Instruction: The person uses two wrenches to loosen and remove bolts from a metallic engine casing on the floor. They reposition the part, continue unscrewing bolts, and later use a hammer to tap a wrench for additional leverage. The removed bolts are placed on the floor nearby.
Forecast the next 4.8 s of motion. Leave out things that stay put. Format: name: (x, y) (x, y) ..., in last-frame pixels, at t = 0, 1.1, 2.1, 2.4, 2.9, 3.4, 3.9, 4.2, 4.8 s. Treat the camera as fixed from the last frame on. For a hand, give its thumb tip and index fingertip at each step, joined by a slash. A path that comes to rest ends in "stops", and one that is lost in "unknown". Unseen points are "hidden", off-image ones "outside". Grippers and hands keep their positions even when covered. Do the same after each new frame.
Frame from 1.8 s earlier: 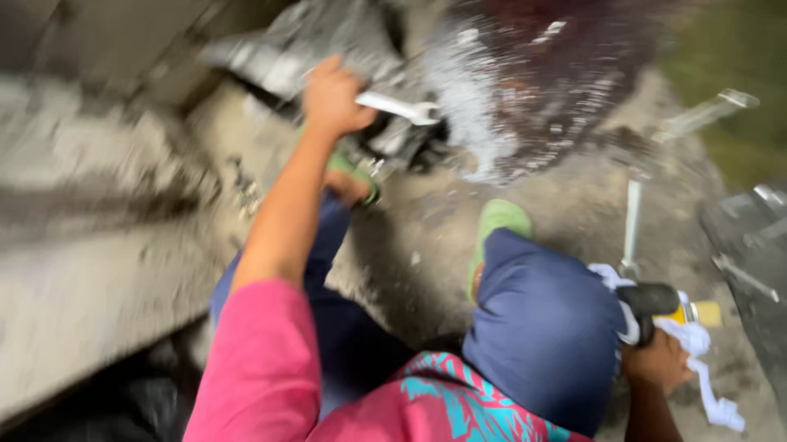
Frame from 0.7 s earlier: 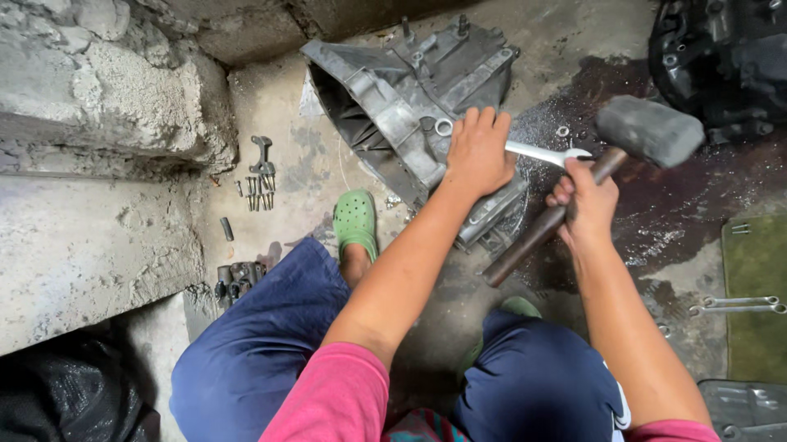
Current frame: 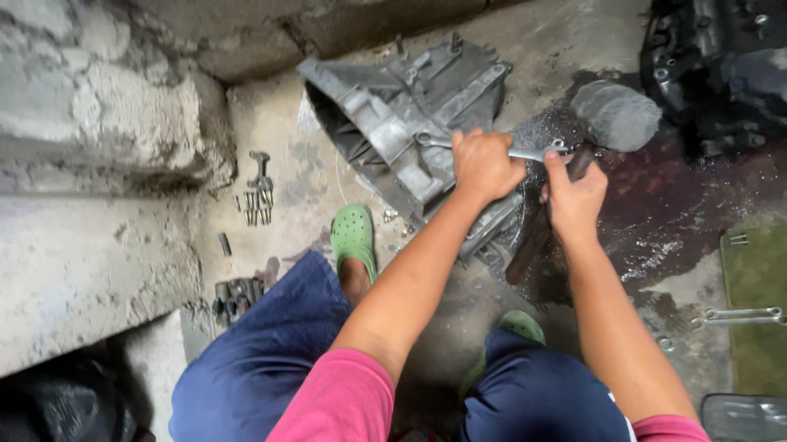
large silver combination wrench: (494, 147) (485, 161) (492, 150) (491, 135) (493, 132) (497, 137) (501, 141) (496, 133) (493, 139)
gray mallet with brown handle: (595, 141) (573, 180) (585, 157) (585, 115) (580, 119) (604, 207) (603, 131) (597, 116) (590, 126)
left hand: (517, 163)/(509, 158) (520, 188)/(498, 171) (527, 161)/(507, 155) (528, 137)/(509, 130) (518, 133)/(496, 127) (508, 142)/(500, 134) (526, 145)/(503, 147) (518, 143)/(498, 137) (515, 127)/(494, 137)
right hand: (551, 155)/(554, 168) (529, 187)/(542, 184) (547, 156)/(561, 158) (553, 123)/(566, 127) (554, 122)/(564, 127) (570, 219)/(576, 206) (566, 135)/(570, 141) (552, 124)/(558, 135) (550, 128)/(549, 153)

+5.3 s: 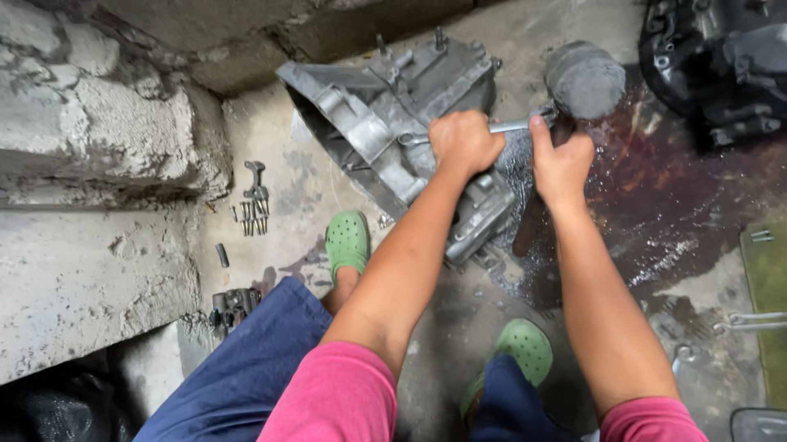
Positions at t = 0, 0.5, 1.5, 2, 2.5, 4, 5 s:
gray mallet with brown handle: (573, 108) (572, 116) (586, 208) (569, 139) (583, 140) (591, 199) (622, 211)
right hand: (535, 120)/(550, 126) (546, 128)/(554, 141) (539, 181)/(542, 190) (536, 143)/(542, 152) (552, 146)/(553, 155) (564, 190)/(570, 186) (575, 198)/(573, 209)

